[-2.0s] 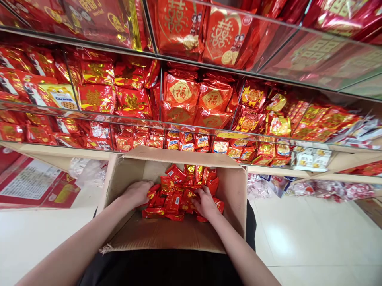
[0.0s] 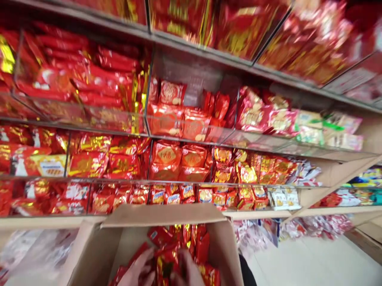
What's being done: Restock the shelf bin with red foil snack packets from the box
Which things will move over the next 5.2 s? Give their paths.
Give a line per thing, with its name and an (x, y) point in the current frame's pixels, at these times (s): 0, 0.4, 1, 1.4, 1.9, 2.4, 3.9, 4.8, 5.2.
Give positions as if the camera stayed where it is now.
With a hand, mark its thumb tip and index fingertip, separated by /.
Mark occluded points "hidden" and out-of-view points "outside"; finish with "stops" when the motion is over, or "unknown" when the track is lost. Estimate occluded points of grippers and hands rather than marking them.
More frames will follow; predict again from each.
red foil snack packet: (196, 116) (196, 116) (196, 116) (188, 109) (190, 90) (165, 89) (164, 92) (169, 86) hidden
red foil snack packet: hidden hidden hidden hidden hidden hidden hidden (198, 102) (163, 85)
left hand: (156, 265)/(159, 246) (120, 177)/(137, 163) (170, 121)/(170, 105) (169, 121)/(170, 105) (177, 114)/(169, 111) (187, 103)/(176, 101) (187, 112)/(176, 107) (187, 109)/(177, 111) (184, 105)/(176, 108)

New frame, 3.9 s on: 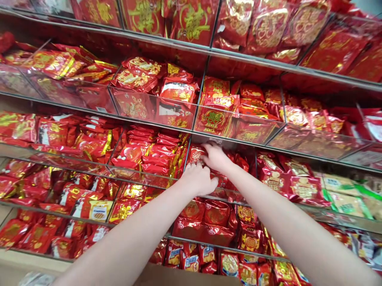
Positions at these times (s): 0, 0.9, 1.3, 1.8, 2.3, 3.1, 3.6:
red foil snack packet: hidden (226, 166) (199, 153) (202, 153) (202, 156) hidden hidden
red foil snack packet: hidden hidden hidden (213, 164) (223, 158) (202, 153) (203, 154)
right hand: (204, 155)/(203, 147) (229, 164)/(228, 162) (210, 152)/(208, 149) (221, 173)/(217, 172) (228, 160)/(226, 152) (214, 162)/(210, 163) (217, 170)/(214, 168)

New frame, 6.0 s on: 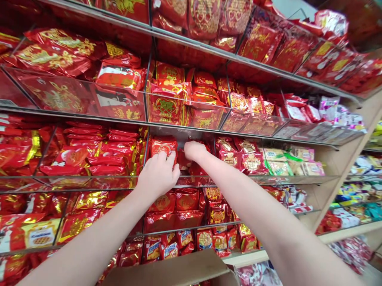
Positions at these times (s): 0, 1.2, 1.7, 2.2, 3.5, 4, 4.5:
left hand: (177, 165)/(174, 152) (170, 183)/(170, 168) (174, 178)/(170, 160) (175, 179)/(170, 160) (161, 182)/(168, 161) stops
right hand: (187, 153)/(186, 151) (168, 149)/(166, 148) unknown

